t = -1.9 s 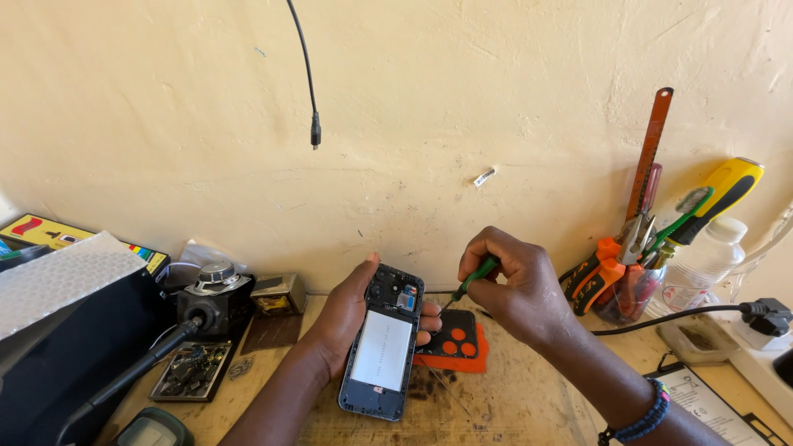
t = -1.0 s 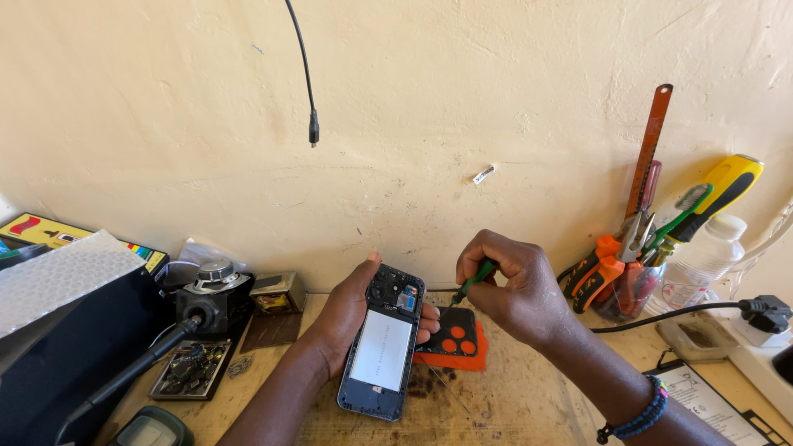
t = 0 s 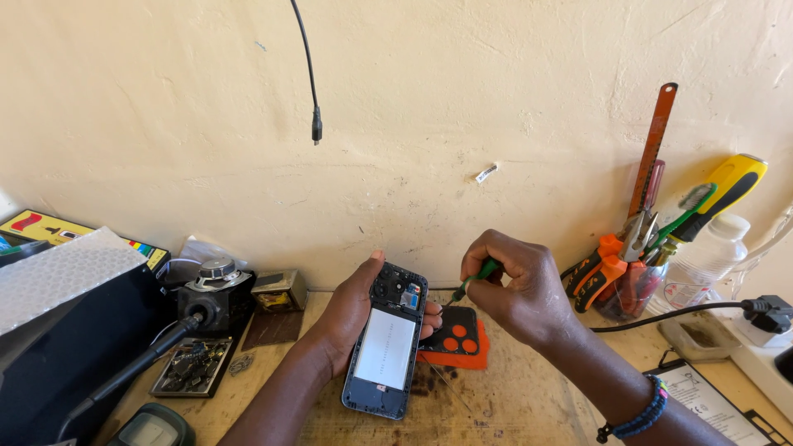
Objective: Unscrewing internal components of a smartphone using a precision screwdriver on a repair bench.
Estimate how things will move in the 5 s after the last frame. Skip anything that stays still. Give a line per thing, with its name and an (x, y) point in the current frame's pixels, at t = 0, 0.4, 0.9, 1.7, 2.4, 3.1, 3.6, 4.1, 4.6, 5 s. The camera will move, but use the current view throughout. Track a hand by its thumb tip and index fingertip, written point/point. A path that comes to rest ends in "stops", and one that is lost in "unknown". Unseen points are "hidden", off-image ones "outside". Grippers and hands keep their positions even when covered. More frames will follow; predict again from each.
green precision screwdriver: (470, 284) (475, 280) (480, 273) (477, 264) (463, 264) (453, 264) stops
right hand: (477, 283)/(468, 283) (480, 275)/(476, 279) (486, 267)/(483, 268) (481, 260)/(486, 260) (463, 263)/(471, 266) (455, 271)/(447, 258) (459, 271)/(442, 245) (442, 282)/(449, 235) (450, 269)/(450, 254) (456, 270)/(455, 258)

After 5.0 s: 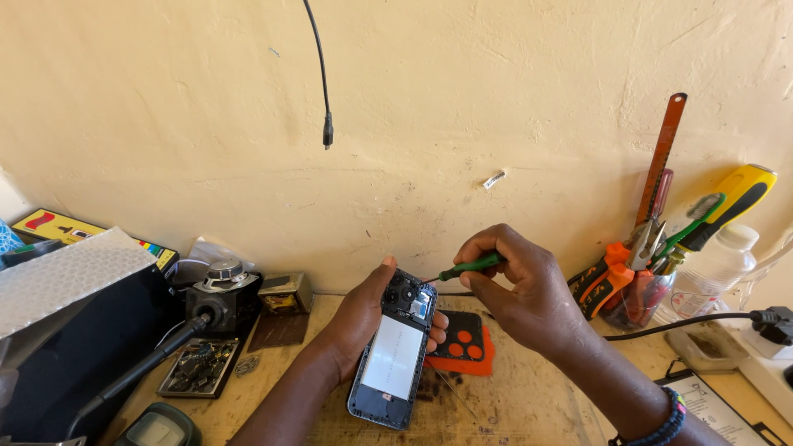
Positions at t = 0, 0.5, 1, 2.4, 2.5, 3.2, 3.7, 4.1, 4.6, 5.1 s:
opened black smartphone: (392, 349) (383, 341) (391, 348) (392, 351) (393, 351) (397, 350) (399, 352) (405, 361) stops
green precision screwdriver: (461, 269) (482, 281) (473, 291) (481, 288) (482, 284) (458, 268) (460, 270) (462, 269) (460, 268) (454, 267)
left hand: (392, 256)/(439, 288) (379, 251)/(426, 295) (388, 256)/(436, 303) (392, 259)/(440, 307) (391, 259)/(441, 308) (389, 255)/(440, 284) (396, 257)/(447, 269) (411, 263)/(454, 291) (413, 270)/(460, 289) (410, 272)/(453, 296)
right hand: (464, 275)/(463, 263) (490, 285)/(477, 275) (481, 294)/(469, 290) (491, 289)/(478, 283) (489, 284)/(479, 281) (460, 276)/(469, 269) (464, 277)/(469, 276) (451, 270)/(463, 265) (455, 267)/(454, 262) (446, 259)/(443, 250)

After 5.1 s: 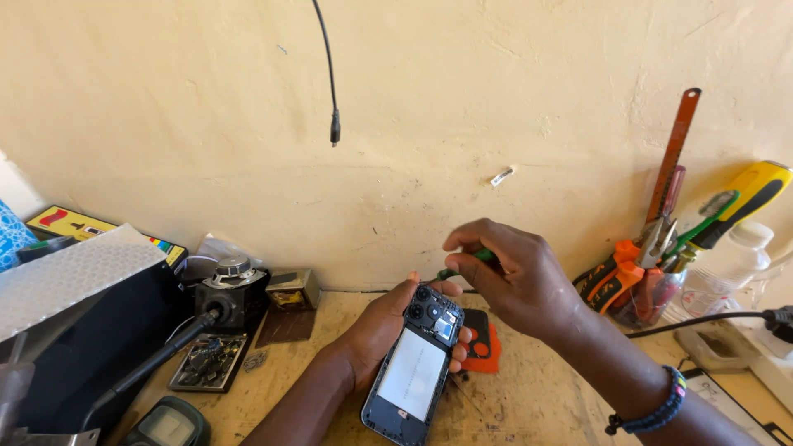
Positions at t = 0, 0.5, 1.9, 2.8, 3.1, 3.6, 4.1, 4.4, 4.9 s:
green precision screwdriver: (460, 266) (461, 267) (464, 267) (467, 266) stops
right hand: (451, 258)/(448, 249) (455, 263)/(442, 242) (450, 265)/(465, 249) (474, 269)/(466, 258) (479, 264)/(480, 252) (470, 266)/(473, 256) (472, 269)/(470, 258) (475, 267)/(476, 258) (473, 269)/(477, 258)

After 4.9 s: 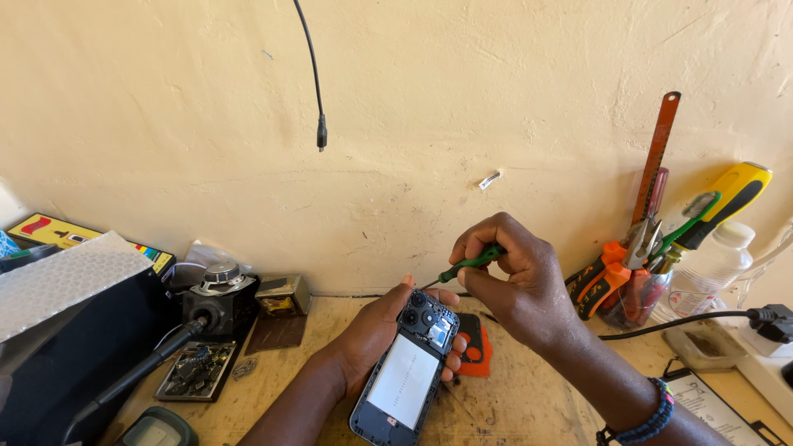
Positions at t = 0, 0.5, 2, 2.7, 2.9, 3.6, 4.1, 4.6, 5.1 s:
opened black smartphone: (405, 370) (406, 370) (405, 371) (404, 370) (403, 368) (403, 365) (402, 354) (399, 361) (401, 362)
green precision screwdriver: (461, 266) (460, 266) (443, 284) (448, 283) (450, 277) (450, 272) (455, 263) (445, 273) (442, 273)
left hand: (413, 273)/(459, 303) (412, 273)/(458, 302) (409, 276)/(463, 321) (411, 274)/(453, 306) (409, 274)/(461, 326) (408, 269)/(451, 298) (398, 258)/(446, 287) (399, 265)/(441, 293) (400, 266)/(446, 304)
right hand: (464, 272)/(467, 261) (466, 271)/(466, 262) (439, 291)/(420, 266) (447, 274)/(432, 268) (430, 289)/(427, 256) (459, 280)/(435, 260) (441, 268)/(447, 248) (460, 275)/(441, 264) (428, 292)/(441, 265)

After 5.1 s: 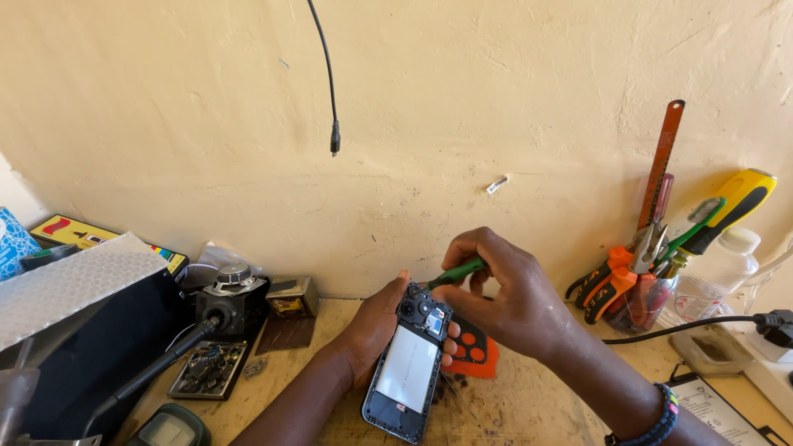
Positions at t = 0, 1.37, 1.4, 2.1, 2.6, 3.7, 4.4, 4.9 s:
opened black smartphone: (408, 363) (394, 361) (395, 361) (395, 366) (391, 366) (405, 365) (416, 374) (419, 376)
green precision screwdriver: (450, 275) (483, 260) (483, 260) (505, 241) (469, 270) (498, 312) hidden hidden
black metal tweezers: hidden (528, 335) (528, 335) (528, 335) (528, 335) (485, 281) (449, 269) (452, 266)
left hand: (408, 268)/(453, 307) (414, 274)/(424, 284) (419, 279)/(422, 284) (428, 285)/(427, 295) (405, 259)/(426, 292) (364, 251)/(438, 290) (379, 255)/(450, 291) (384, 257)/(464, 291)
right hand: (436, 294)/(448, 268) (482, 253)/(503, 251) (483, 252)/(503, 251) (514, 237)/(531, 230) (470, 282)/(473, 285) (489, 266)/(488, 277) (461, 255)/(463, 260) (432, 275)/(438, 281)

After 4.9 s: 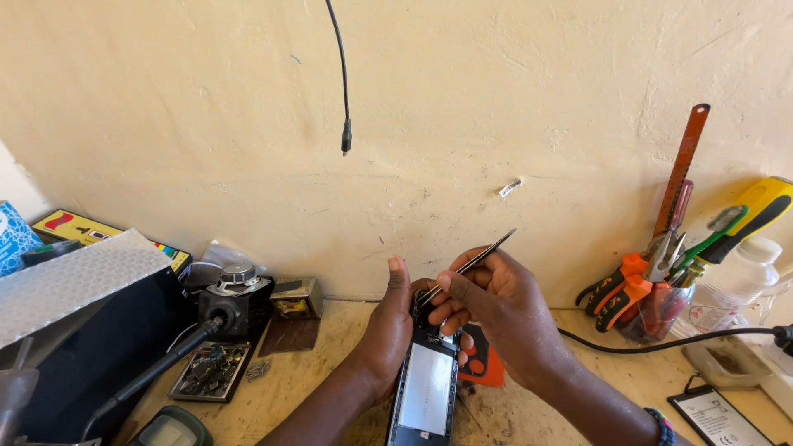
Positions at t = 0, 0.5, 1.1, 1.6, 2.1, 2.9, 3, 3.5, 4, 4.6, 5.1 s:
left hand: (392, 257)/(473, 292) (400, 256)/(473, 314) (410, 255)/(473, 322) (407, 257)/(448, 323) (410, 263)/(468, 314) (402, 257)/(468, 303) (405, 258)/(455, 314) (407, 259)/(446, 318) (408, 260)/(450, 324) (407, 264)/(465, 311) (407, 261)/(450, 322)
right hand: (441, 275)/(447, 282) (452, 267)/(458, 275) (446, 269)/(456, 276) (444, 279)/(451, 285) (450, 278)/(456, 285) (453, 279)/(457, 285) (451, 280)/(454, 287) (446, 285)/(452, 290) (450, 283)/(456, 288) (443, 287)/(450, 290) (437, 292)/(442, 297)

